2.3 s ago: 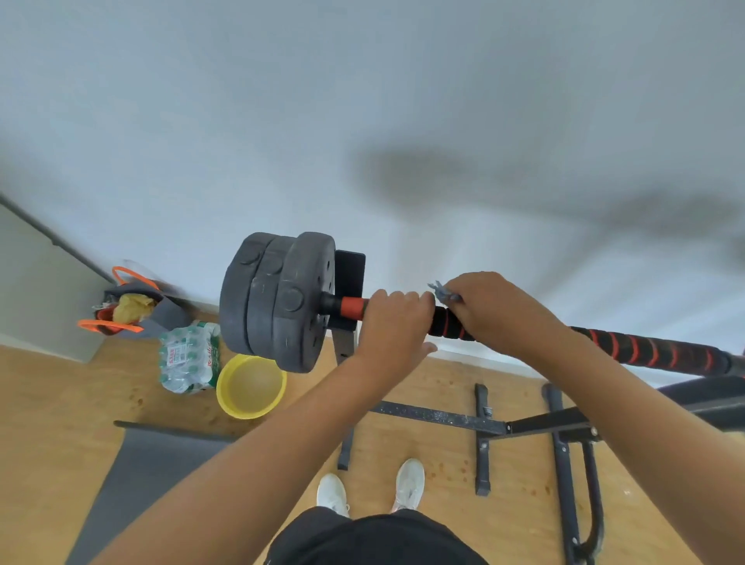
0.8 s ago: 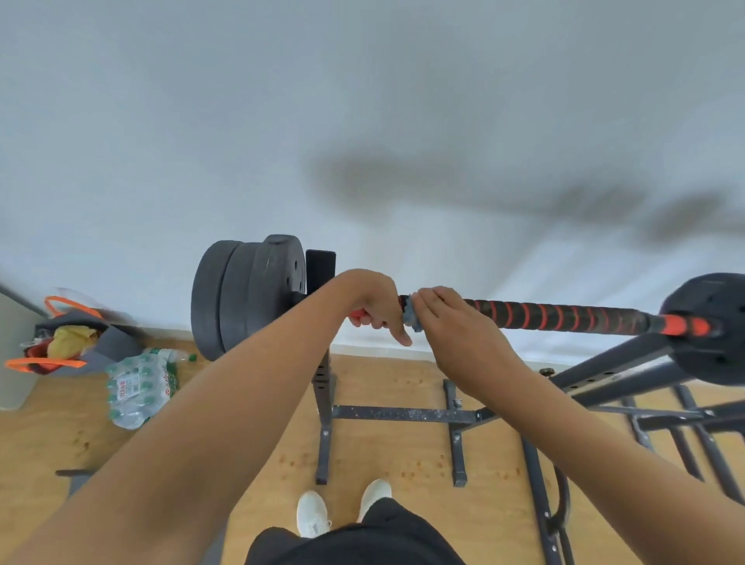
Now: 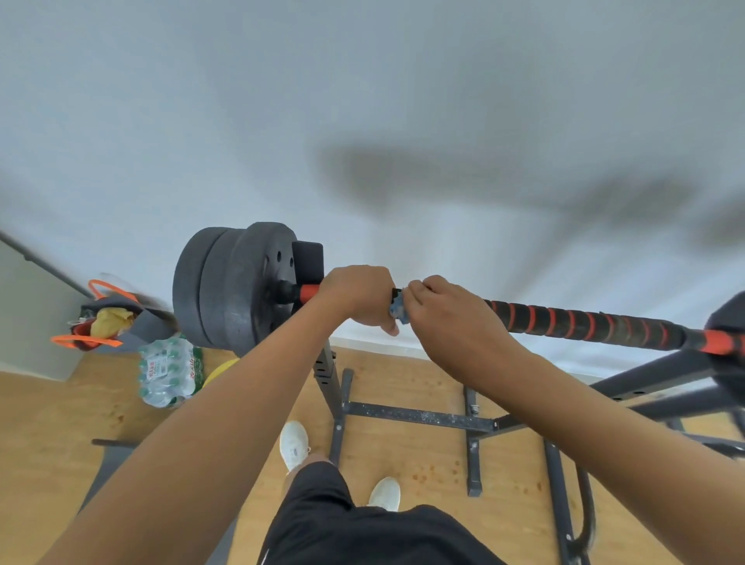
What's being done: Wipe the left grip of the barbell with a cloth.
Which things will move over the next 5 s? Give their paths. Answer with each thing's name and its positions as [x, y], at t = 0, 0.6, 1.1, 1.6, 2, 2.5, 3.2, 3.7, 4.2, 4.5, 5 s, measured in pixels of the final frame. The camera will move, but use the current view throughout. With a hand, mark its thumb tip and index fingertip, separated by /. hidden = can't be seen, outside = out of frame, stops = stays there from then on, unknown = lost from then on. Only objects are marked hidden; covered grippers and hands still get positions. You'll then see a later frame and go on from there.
blue-grey cleaning cloth: [400, 306] [398, 303] [457, 289] [465, 302] [471, 313] [459, 377] [506, 288] [418, 281] [420, 307] [410, 285] [410, 333]
barbell with black and red grip and grey plates: [495, 317] [484, 314] [496, 316] [519, 318] [519, 318] [519, 318] [519, 318] [497, 320] [493, 315] [487, 315] [482, 314]
left hand: [396, 326]/[376, 309] [388, 327]/[374, 314] [382, 316]/[380, 305] [451, 323]/[436, 276] [442, 336]/[448, 328] [441, 369]/[451, 345] [371, 306]/[381, 284] [375, 311]/[379, 312] [394, 324]/[379, 304] [374, 308]/[377, 308] [393, 333]/[373, 320]
right hand: [422, 305]/[408, 298] [430, 319]/[413, 314] [476, 260]/[457, 271] [498, 285]/[470, 273] [502, 282]/[482, 278] [459, 353]/[457, 342] [474, 280]/[473, 278] [412, 284]/[431, 300] [435, 304]/[416, 306] [417, 289]/[430, 307] [437, 337]/[410, 323]

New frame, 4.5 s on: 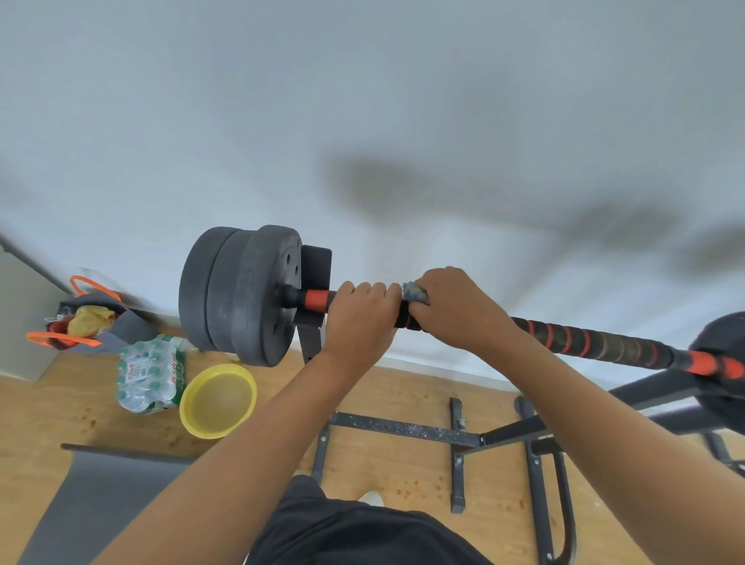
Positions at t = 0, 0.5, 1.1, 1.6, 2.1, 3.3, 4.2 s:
blue-grey cleaning cloth: [416, 294] [413, 340] [428, 296] [447, 302] [424, 305] [457, 313] [424, 281]
left hand: [376, 315]/[380, 315] [394, 341]/[376, 326] [392, 308]/[393, 312] [424, 339]/[396, 313] [402, 324]/[392, 317] [401, 329]/[394, 320] [412, 315]/[400, 308]
right hand: [422, 298]/[435, 315] [439, 345]/[413, 330] [432, 295]/[438, 319] [453, 307]/[440, 314] [430, 305]/[433, 317] [455, 321]/[464, 336] [428, 289]/[438, 291]

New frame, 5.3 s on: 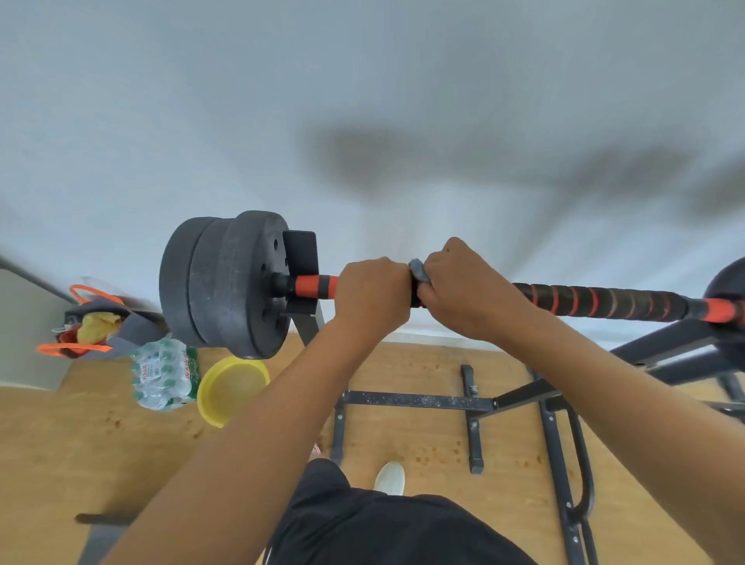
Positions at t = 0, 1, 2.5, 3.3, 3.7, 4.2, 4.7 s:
blue-grey cleaning cloth: [419, 273] [419, 279] [456, 329] [445, 284] [431, 265] [432, 276] [430, 267]
barbell with black and red grip and grey plates: [495, 297] [492, 299] [495, 294] [502, 296] [494, 302] [503, 311] [500, 308]
left hand: [385, 290]/[390, 295] [396, 291]/[391, 293] [413, 310]/[405, 289] [415, 308]/[401, 299] [410, 290]/[400, 294] [416, 326]/[402, 323] [419, 314]/[408, 298]
right hand: [429, 274]/[440, 294] [431, 288]/[438, 292] [450, 329]/[453, 331] [440, 286]/[458, 283] [439, 269]/[444, 266] [437, 283]/[441, 284] [433, 276]/[440, 280]

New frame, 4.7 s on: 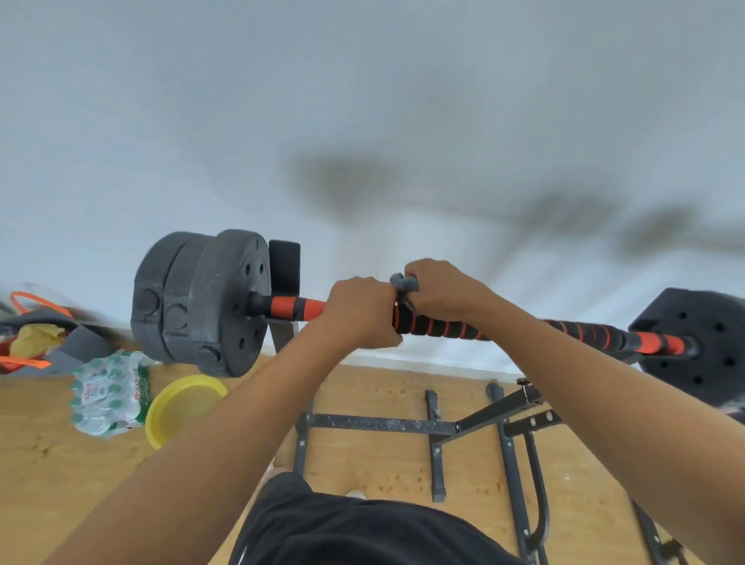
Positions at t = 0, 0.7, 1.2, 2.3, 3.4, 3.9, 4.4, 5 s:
blue-grey cleaning cloth: [405, 284] [407, 289] [399, 289] [414, 297] [399, 288] [413, 294] [414, 293] [418, 290]
left hand: [393, 329]/[383, 314] [386, 321]/[382, 313] [374, 319]/[375, 324] [391, 340]/[378, 340] [386, 321]/[383, 323] [387, 321]/[386, 320] [398, 342]/[385, 327] [402, 311]/[388, 307]
right hand: [407, 293]/[414, 296] [416, 300]/[420, 302] [416, 300]/[413, 300] [423, 308]/[430, 308] [405, 298]/[412, 296] [407, 299]/[436, 313] [422, 297]/[434, 315] [436, 295]/[443, 316]

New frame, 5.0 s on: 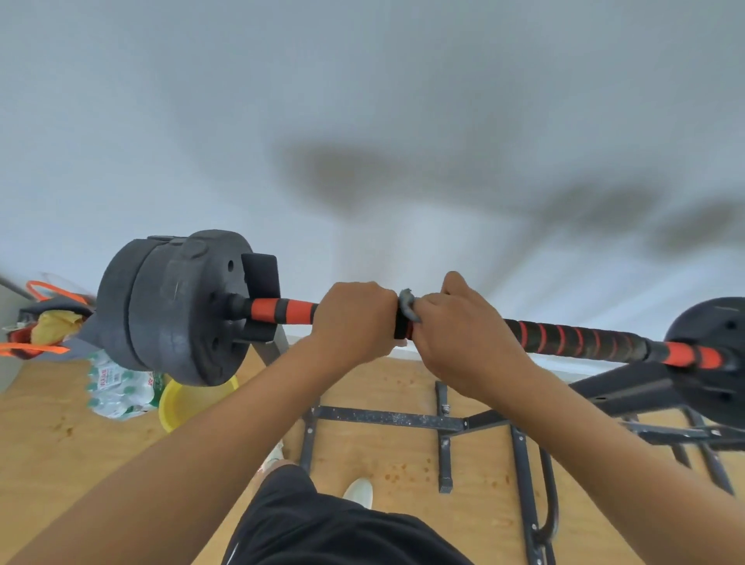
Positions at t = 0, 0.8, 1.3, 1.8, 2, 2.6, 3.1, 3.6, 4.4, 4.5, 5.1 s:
blue-grey cleaning cloth: [409, 305] [465, 353] [424, 310] [432, 322] [428, 313] [428, 312] [420, 302] [425, 316] [422, 302] [424, 301] [428, 300]
barbell with black and red grip and grey plates: [466, 328] [467, 331] [471, 331] [476, 338] stops
left hand: [396, 321]/[379, 318] [414, 345]/[399, 313] [397, 335]/[383, 328] [403, 331]/[392, 312] [395, 337]/[381, 335] [404, 359]/[390, 346] [399, 332]/[388, 323] [385, 331]/[381, 337] [383, 329]/[386, 335] [397, 330]/[397, 325] [387, 326]/[393, 331]
right hand: [430, 311]/[437, 336] [466, 350]/[468, 341] [425, 305]/[437, 309] [428, 319]/[441, 322] [426, 310]/[437, 315] [429, 307]/[438, 313] [427, 306]/[431, 309] [426, 312]/[437, 318] [429, 307]/[429, 310] stops

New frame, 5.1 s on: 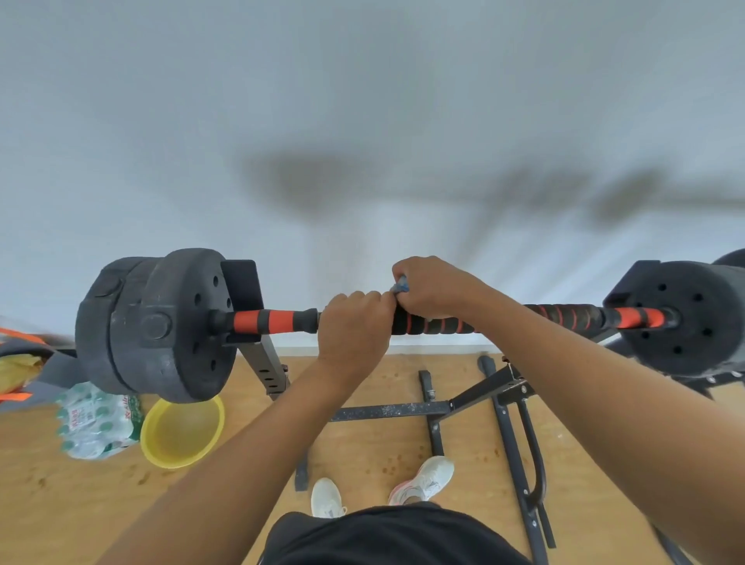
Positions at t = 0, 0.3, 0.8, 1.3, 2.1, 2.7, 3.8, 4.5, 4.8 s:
blue-grey cleaning cloth: [400, 285] [406, 297] [395, 284] [419, 296] [428, 307] [418, 299] [428, 308] [415, 302] [435, 306]
left hand: [366, 315]/[372, 319] [382, 330]/[375, 329] [366, 316]/[372, 323] [375, 321]/[377, 321] [403, 336]/[385, 318] [391, 329]/[379, 318] [387, 328]/[379, 321] [379, 307]/[375, 310] [380, 312]/[376, 305]
right hand: [406, 289]/[406, 295] [405, 299]/[415, 304] [402, 292]/[403, 297] [420, 295]/[423, 313] [437, 315]/[429, 310] [432, 316]/[424, 311] [438, 327]/[419, 290] [434, 326]/[416, 287] [443, 317]/[429, 282]

